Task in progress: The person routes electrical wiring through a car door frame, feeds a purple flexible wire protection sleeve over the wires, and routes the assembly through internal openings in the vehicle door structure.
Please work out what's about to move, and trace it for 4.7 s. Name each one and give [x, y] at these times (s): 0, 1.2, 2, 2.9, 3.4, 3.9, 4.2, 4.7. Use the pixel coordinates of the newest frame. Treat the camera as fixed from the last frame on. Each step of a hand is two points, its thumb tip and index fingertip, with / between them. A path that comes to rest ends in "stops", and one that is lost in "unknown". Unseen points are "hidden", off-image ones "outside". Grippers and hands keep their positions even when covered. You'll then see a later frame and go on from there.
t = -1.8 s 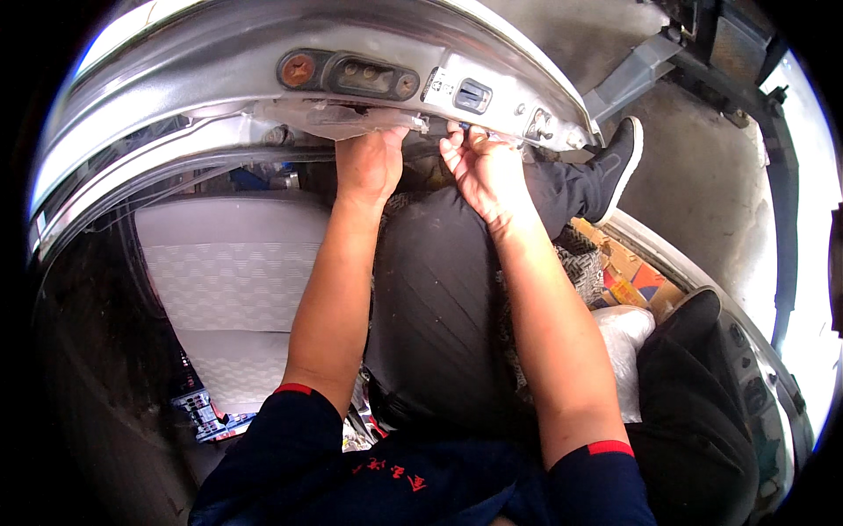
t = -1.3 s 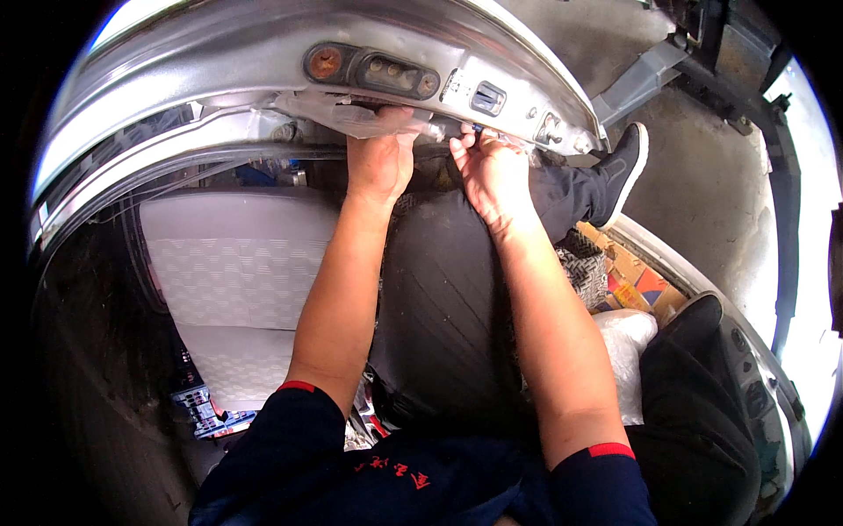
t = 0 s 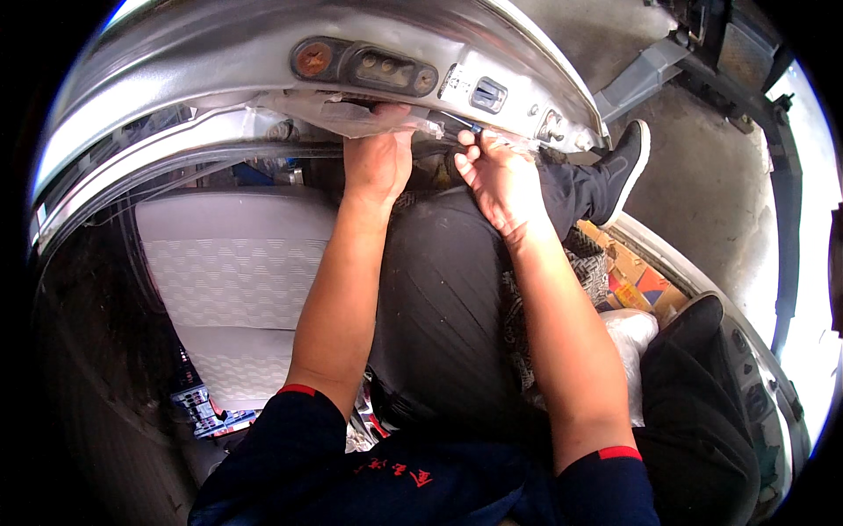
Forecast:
small screwdriver: [472, 128] [469, 138] [453, 133] [450, 131] [447, 127] [448, 128] hidden hidden
left hand: [389, 102]/[392, 75] [401, 98]/[381, 67] [398, 97]/[396, 75] [389, 96]/[386, 69] [398, 94]/[386, 69] [384, 90]/[380, 75] [385, 93]/[376, 70] [393, 100]/[379, 68]
right hand: [487, 132]/[478, 127] [481, 137]/[490, 153] [465, 134]/[476, 155] [461, 140]/[469, 140] [462, 149]/[459, 129] [459, 143]/[456, 133] [457, 152]/[449, 133] [453, 135]/[442, 130]

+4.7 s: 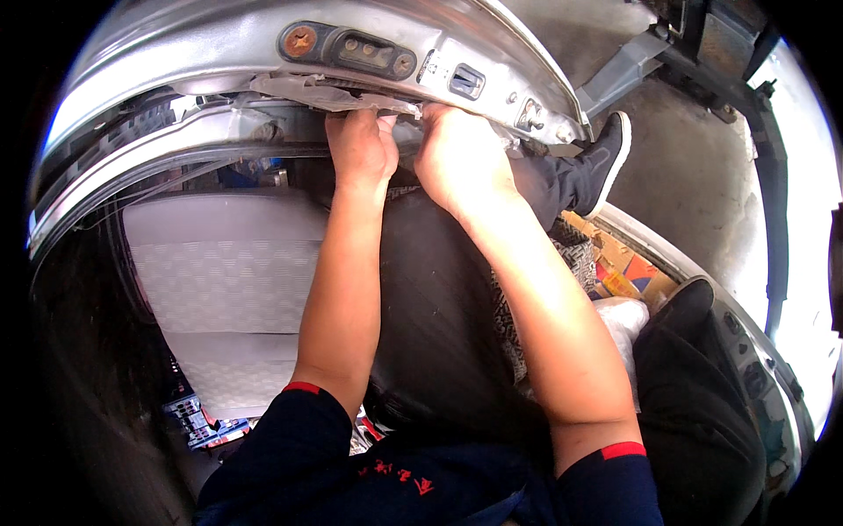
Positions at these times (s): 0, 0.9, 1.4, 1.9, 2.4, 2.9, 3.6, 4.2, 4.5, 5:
small screwdriver: hidden hidden hidden hidden hidden [425, 119] [427, 106] [436, 104] stops
gray plastic interior door handle: [366, 112] [355, 108] [356, 112] [363, 118] [361, 117] [362, 116] [381, 114] [388, 108] [395, 109] [388, 107]
left hand: [375, 96]/[362, 66] [378, 94]/[362, 68] [377, 94]/[359, 69] [379, 99]/[374, 83] [383, 106]/[377, 86] [383, 109]/[376, 92] [388, 101]/[395, 92] [405, 99]/[406, 78] [410, 98]/[411, 77] [405, 91]/[410, 83]
right hand: [434, 127]/[424, 124] [434, 133]/[426, 122] [436, 136]/[425, 119] [432, 129]/[427, 122] [428, 127]/[426, 120] [429, 130]/[427, 121] [440, 116]/[439, 100] [442, 116]/[443, 93] [440, 117]/[437, 94] [449, 119]/[437, 94]

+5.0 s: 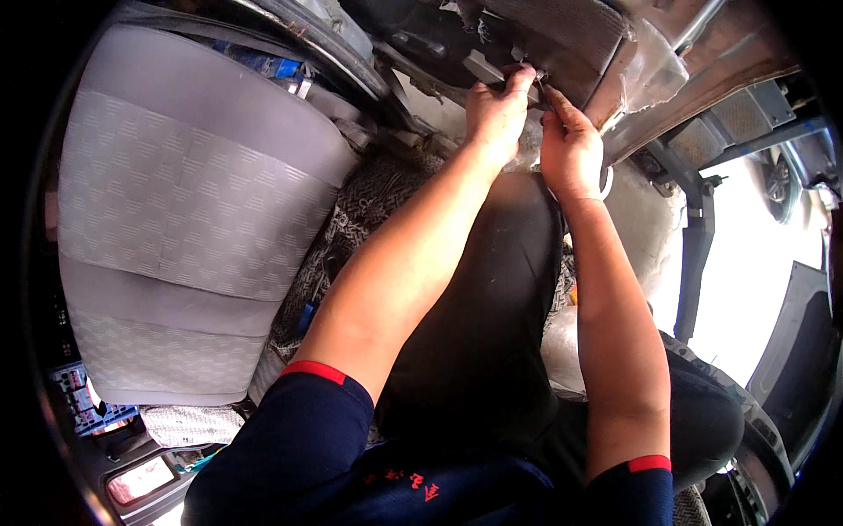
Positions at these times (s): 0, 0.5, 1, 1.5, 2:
small screwdriver: [545, 95] [544, 93] [549, 126] [578, 153] [576, 135]
gray plastic interior door handle: [499, 75] [495, 73] [493, 75] [498, 98] [493, 127]
left hand: [531, 73]/[531, 69] [528, 66]/[529, 72] [524, 66]/[529, 82] [512, 77]/[513, 79] [511, 120]/[542, 102]
right hand: [550, 115]/[548, 91] [549, 117]/[546, 92] [557, 147]/[556, 136] [566, 169]/[569, 165] [570, 156]/[571, 129]

